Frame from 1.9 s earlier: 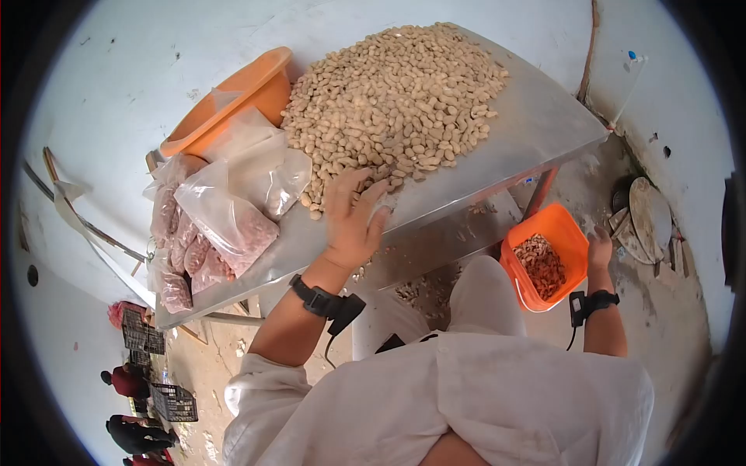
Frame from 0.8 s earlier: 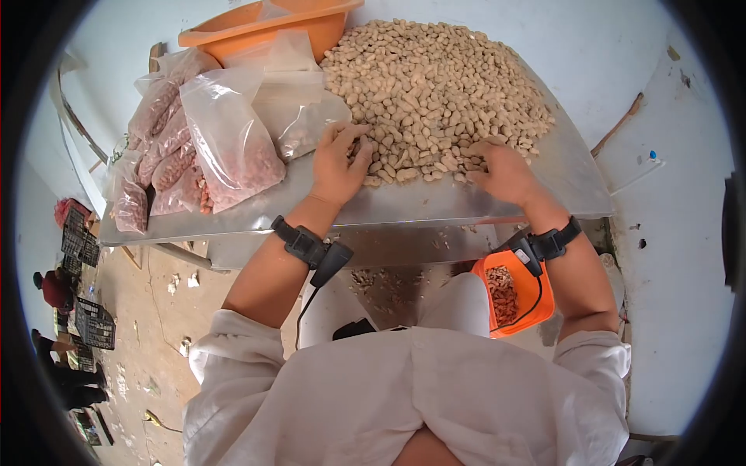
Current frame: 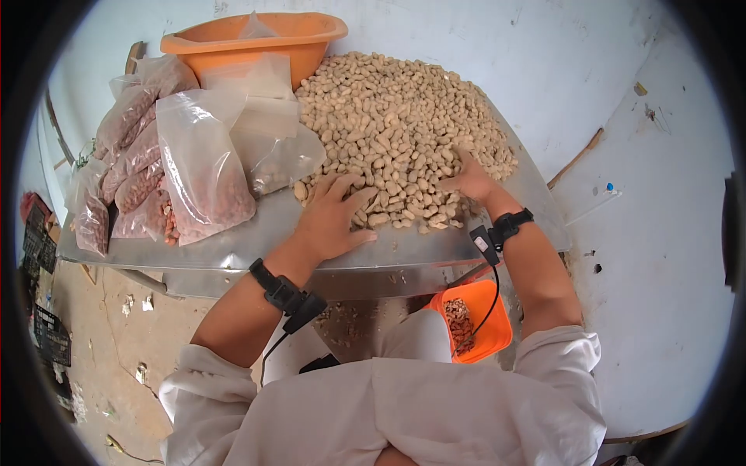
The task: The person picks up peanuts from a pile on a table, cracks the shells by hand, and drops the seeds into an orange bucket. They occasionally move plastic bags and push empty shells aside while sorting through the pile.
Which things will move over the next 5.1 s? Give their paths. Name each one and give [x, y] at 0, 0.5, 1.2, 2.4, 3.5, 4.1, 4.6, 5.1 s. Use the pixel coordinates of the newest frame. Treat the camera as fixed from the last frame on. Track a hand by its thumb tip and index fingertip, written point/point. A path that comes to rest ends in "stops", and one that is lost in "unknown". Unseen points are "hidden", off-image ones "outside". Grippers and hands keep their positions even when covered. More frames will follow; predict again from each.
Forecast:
pile of unshelled peanuts: [399, 134] [391, 135] [402, 132] [404, 131] [411, 121] stops
left hand: [369, 236]/[374, 192] [365, 225]/[367, 187] [379, 240]/[371, 185] [348, 241]/[335, 188] [401, 141]/[405, 120] [388, 211]/[394, 198] [403, 212]/[405, 197] [400, 179]/[405, 161]
right hand: [441, 184]/[457, 145] [432, 130]/[442, 98] [430, 230]/[443, 187] [467, 227]/[475, 187] [446, 176]/[439, 164] [473, 205]/[467, 201] [476, 203]/[469, 195] [451, 178]/[449, 177]

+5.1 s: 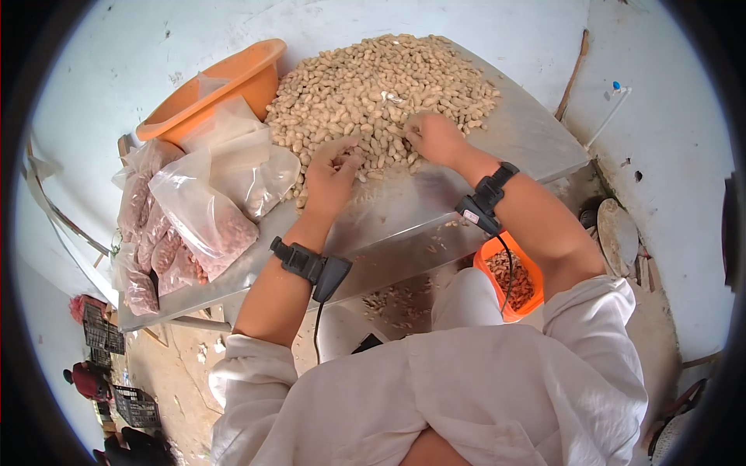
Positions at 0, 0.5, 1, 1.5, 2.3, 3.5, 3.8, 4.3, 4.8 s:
peanut pod: hidden hidden [330, 121] [339, 130] [340, 131] [356, 121] [336, 122] [324, 142] hidden
left hand: [355, 158]/[355, 140] [348, 140]/[347, 125] [329, 127]/[333, 119] [335, 125]/[339, 121] [337, 129]/[341, 132] [350, 134]/[351, 119] [332, 127]/[333, 120] [311, 129]/[323, 127] [341, 125]/[337, 114]
right hand: [413, 136]/[413, 135] [394, 133]/[395, 129] [333, 118]/[328, 119] [340, 132]/[330, 125] [343, 131]/[346, 137] [361, 114]/[354, 121] [361, 109]/[353, 113] [378, 102]/[382, 92] [347, 123]/[338, 114]

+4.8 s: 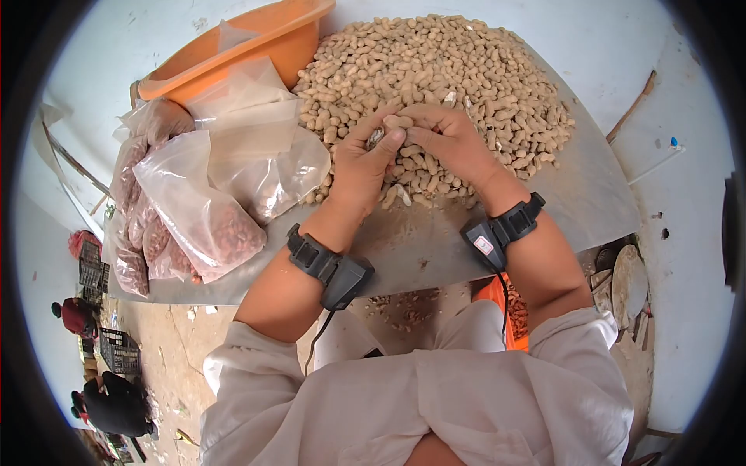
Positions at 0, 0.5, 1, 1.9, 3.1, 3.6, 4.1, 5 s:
peanut pod: [397, 121] [403, 132] [403, 148] [408, 133] [416, 136] [415, 132] [369, 119] hidden
left hand: [398, 131]/[393, 111] [400, 135]/[405, 128] [417, 150]/[423, 149] [403, 133]/[414, 144] [409, 143]/[413, 121] [411, 142]/[412, 120] [364, 116]/[374, 118] [357, 119]/[361, 132]
right hand: [408, 131]/[396, 113] [408, 129]/[393, 116] [405, 134]/[397, 135] [412, 127]/[394, 127] [427, 115]/[419, 132] [421, 117]/[415, 127] [434, 104]/[427, 102] [462, 128]/[471, 125]

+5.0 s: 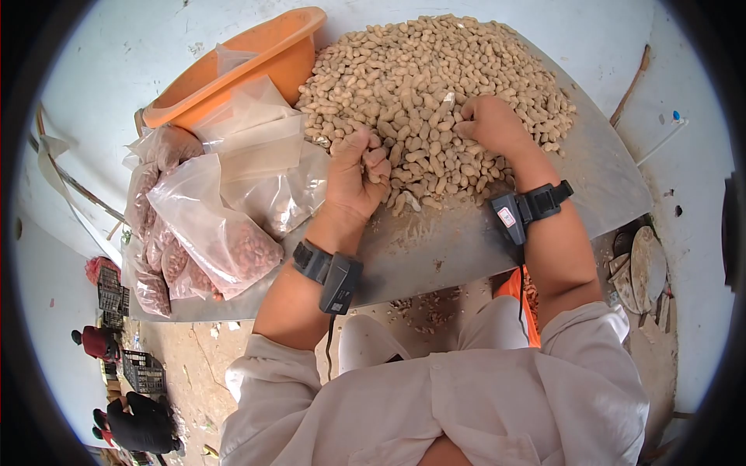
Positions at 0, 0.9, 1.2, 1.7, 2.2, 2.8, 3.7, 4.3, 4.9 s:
peanut pod: [459, 118] [399, 136] [399, 136] [400, 132] [400, 134] [397, 140] [404, 131] [414, 130] [425, 136]
left hand: [359, 129]/[364, 142] [394, 139]/[395, 129] [397, 142]/[397, 133] [396, 133]/[400, 131] [399, 137]/[397, 133] [394, 137]/[397, 140] [401, 137]/[403, 139] [405, 139]/[409, 128] [414, 144]/[421, 130]
right hand: [463, 127]/[472, 123] [400, 149]/[398, 151] [400, 146]/[397, 139] [403, 142]/[410, 149] [400, 144]/[412, 154] [400, 145]/[405, 171] [412, 136]/[410, 156] [424, 123]/[420, 136] [427, 120]/[418, 129]

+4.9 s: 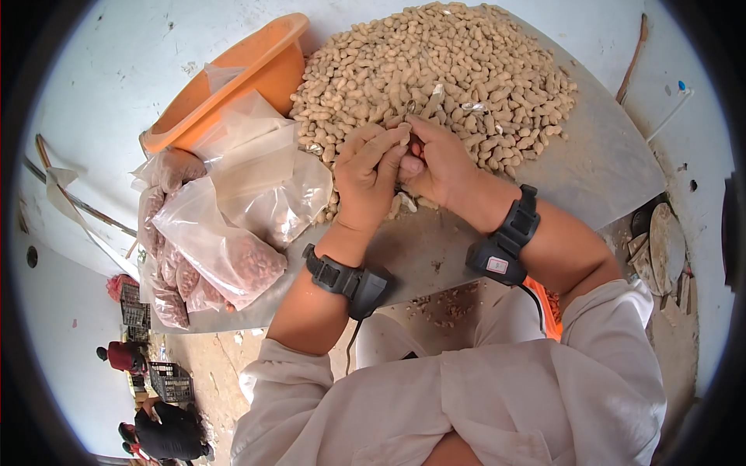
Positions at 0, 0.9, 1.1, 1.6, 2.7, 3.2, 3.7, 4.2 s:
peanut pod: [409, 135] [378, 137] [355, 147] hidden hidden hidden hidden hidden
handful of empty peanut shells: hidden hidden hidden hidden hidden hidden [375, 238] [393, 238]
left hand: [397, 146]/[402, 130] [371, 136]/[378, 127] [342, 138]/[358, 135] [341, 143]/[348, 144] [299, 140]/[324, 130] [303, 139]/[329, 131] [291, 138]/[317, 127] [300, 136]/[327, 128]
right hand: [411, 118]/[401, 129] [376, 156]/[385, 157] [357, 151]/[369, 152] [161, 167]/[172, 169] [394, 230]/[394, 215] [398, 207]/[394, 202] [379, 243]/[372, 239] [400, 242]/[389, 238]

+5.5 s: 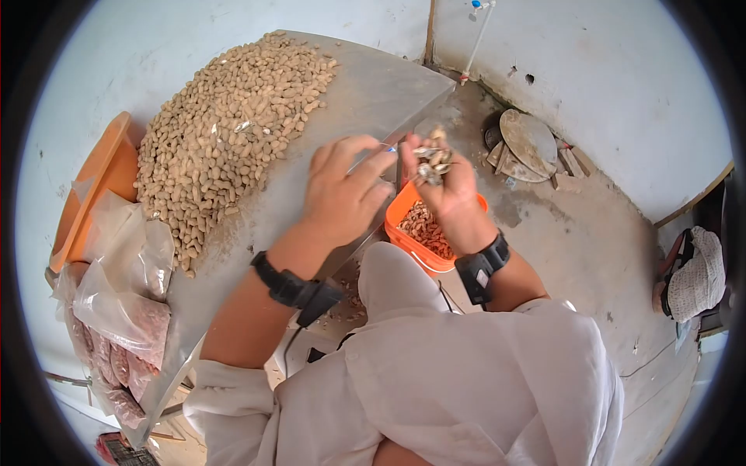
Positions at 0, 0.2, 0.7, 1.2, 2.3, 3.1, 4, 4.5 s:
handful of empty peanut shells: [432, 157] [475, 156] hidden hidden hidden hidden hidden hidden
left hand: [388, 187]/[388, 155] [279, 161]/[277, 138] [163, 187]/[156, 174] [158, 196]/[152, 184] [191, 203]/[186, 197] [144, 210]/[163, 187] [160, 194]/[161, 187] [177, 193]/[181, 188]
right hand: [440, 138]/[431, 138] [473, 149]/[468, 152] [489, 185]/[490, 179] [281, 124]/[272, 112] [188, 166]/[178, 163] [152, 200]/[152, 198] [158, 182]/[156, 185] [166, 182]/[171, 183]

